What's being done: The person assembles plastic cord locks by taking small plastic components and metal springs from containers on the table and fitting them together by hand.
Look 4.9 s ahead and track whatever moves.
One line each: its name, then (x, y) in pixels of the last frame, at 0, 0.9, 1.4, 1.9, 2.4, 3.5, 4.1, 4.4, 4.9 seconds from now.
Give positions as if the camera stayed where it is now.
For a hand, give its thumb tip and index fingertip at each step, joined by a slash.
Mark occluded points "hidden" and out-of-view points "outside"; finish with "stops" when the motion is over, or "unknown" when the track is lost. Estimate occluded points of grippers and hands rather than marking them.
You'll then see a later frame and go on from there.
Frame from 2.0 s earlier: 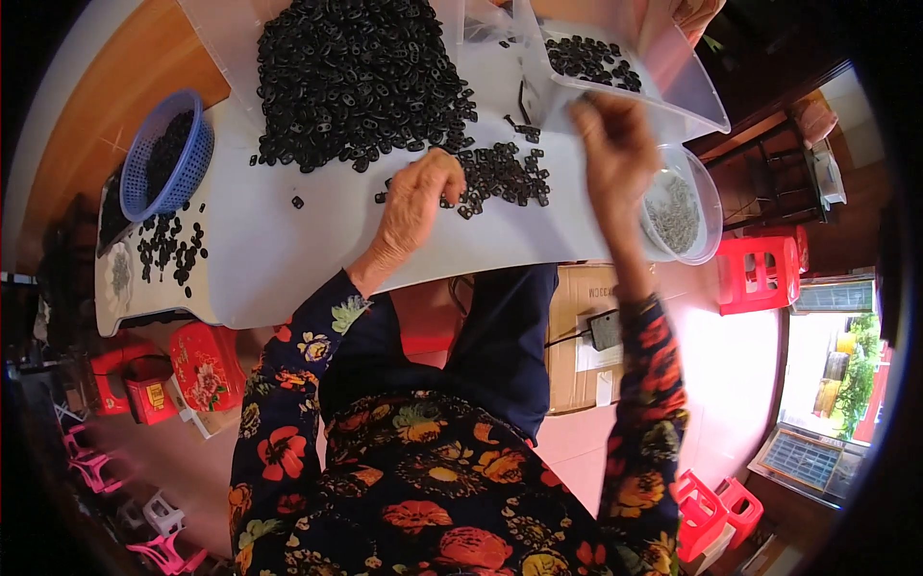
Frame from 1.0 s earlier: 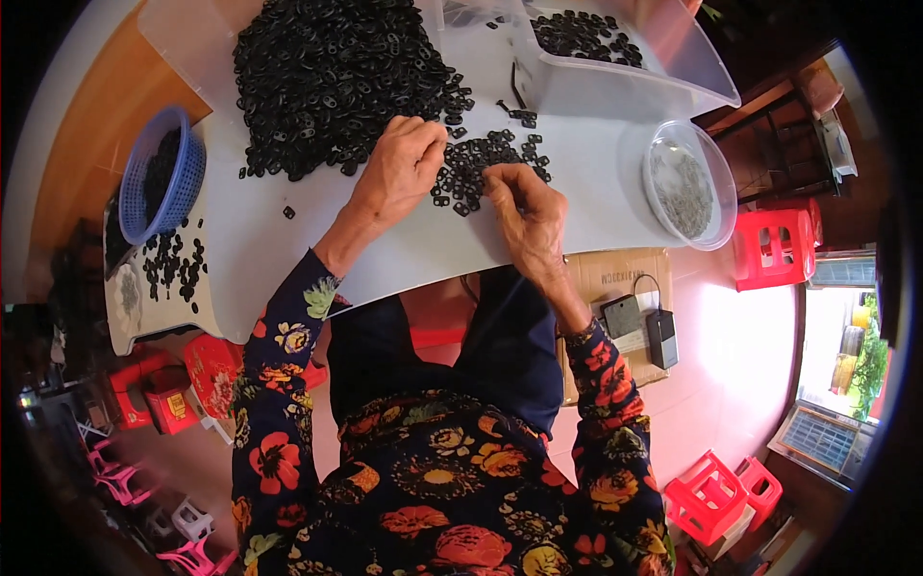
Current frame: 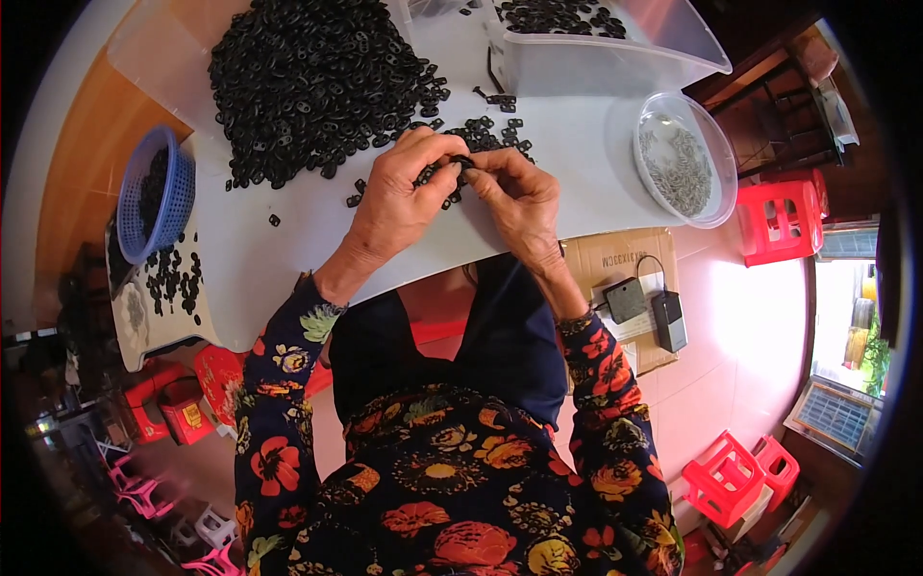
black plastic cord lock piece: (460, 161) (426, 164) hidden hidden hidden hidden hidden hidden hidden
left hand: (450, 170)/(457, 153) (423, 170)/(432, 158) (417, 158)/(423, 148) (461, 133)/(462, 126) (443, 128)/(444, 130) (454, 176)/(464, 179) (464, 179)/(472, 181) stops
right hand: (471, 172)/(470, 165) (661, 124)/(659, 118) (665, 145)/(667, 142) (598, 129)/(592, 118) (676, 127)/(670, 119) (670, 155)/(668, 148) stops

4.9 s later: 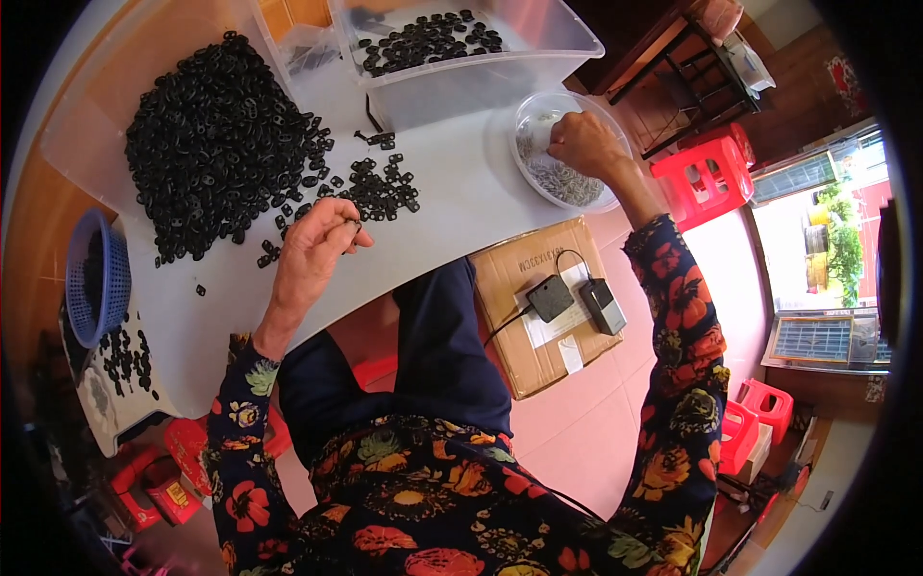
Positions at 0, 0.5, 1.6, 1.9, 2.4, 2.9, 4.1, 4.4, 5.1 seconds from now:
small black plastic cord lock insert: (355, 225) (355, 223) (366, 228) (368, 237) (371, 243) (368, 233) (369, 241) stops
small metal spring: hidden hidden (417, 195) (373, 234) (376, 236) (373, 225) (375, 226) (367, 228) (365, 233)
left hand: (352, 222)/(358, 218) (351, 223)/(356, 219) (355, 226)/(366, 230) (360, 241)/(361, 241) (363, 244)/(372, 240) (360, 241)/(361, 226) (358, 242)/(364, 236) (356, 236)/(365, 235) (355, 235)/(361, 236)
right hand: (557, 148)/(557, 142) (554, 147)/(560, 137) (428, 201)/(421, 194) (380, 235)/(375, 232) (382, 230)/(379, 228) (382, 214)/(380, 205) (386, 224)/(388, 199) (382, 228)/(381, 203) (376, 234)/(374, 213)

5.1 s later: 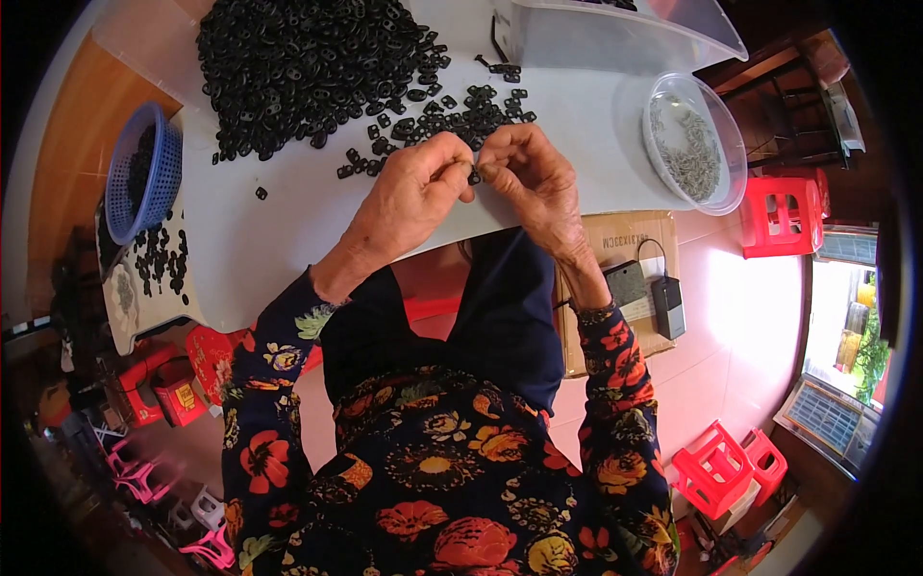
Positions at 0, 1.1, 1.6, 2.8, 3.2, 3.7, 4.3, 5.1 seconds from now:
small black plastic cord lock insert: (475, 177) (471, 174) (470, 174) (475, 174) (474, 174) (474, 173) (475, 174) (481, 155)

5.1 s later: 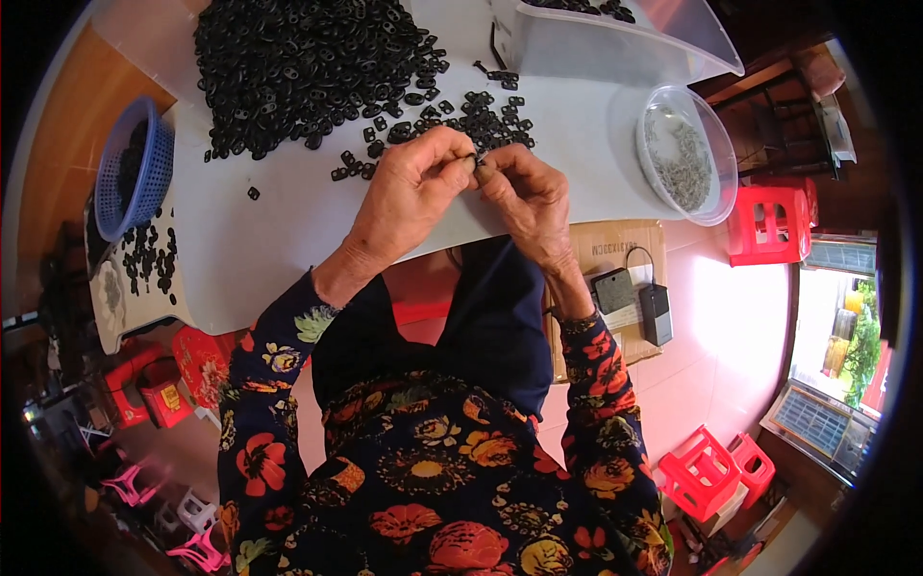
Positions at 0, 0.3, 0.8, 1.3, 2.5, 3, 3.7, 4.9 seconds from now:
small black plastic cord lock insert: (477, 161) (470, 184) (471, 179) (470, 183) (480, 160) (483, 157) (480, 155) (490, 150)
black oval cord lock housing: hidden hidden hidden hidden hidden (454, 143) (465, 142) (484, 139)
left hand: (464, 161)/(471, 157) (456, 177)/(466, 184) (465, 183)/(476, 184) (460, 191)/(469, 187) (403, 138)/(405, 122) (447, 153)/(451, 130) (459, 143)/(466, 145) (484, 140)/(477, 149)
right hand: (480, 173)/(481, 173) (491, 159)/(487, 160) (483, 172)/(484, 176) (475, 177)/(475, 180) (482, 168)/(476, 155) (487, 163)/(480, 147) (485, 169)/(484, 140) (493, 163)/(494, 134)

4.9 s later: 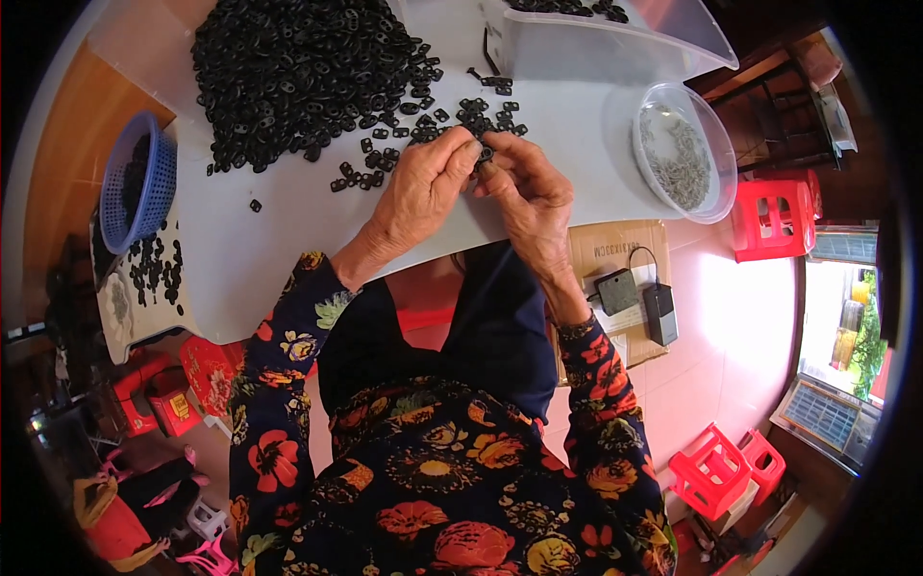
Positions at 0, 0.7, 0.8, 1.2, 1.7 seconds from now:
small black plastic cord lock insert: (485, 157) (481, 176) (479, 179) (481, 181) (477, 188)
black oval cord lock housing: (477, 147) (474, 183) stops
left hand: (477, 147)/(472, 156) (476, 161)/(459, 175) (472, 163)/(454, 178) (477, 166)/(458, 179) (468, 175)/(452, 189)
right hand: (488, 170)/(488, 141) (459, 196)/(476, 165) (460, 199)/(476, 173) (461, 197)/(482, 175) (459, 199)/(481, 186)

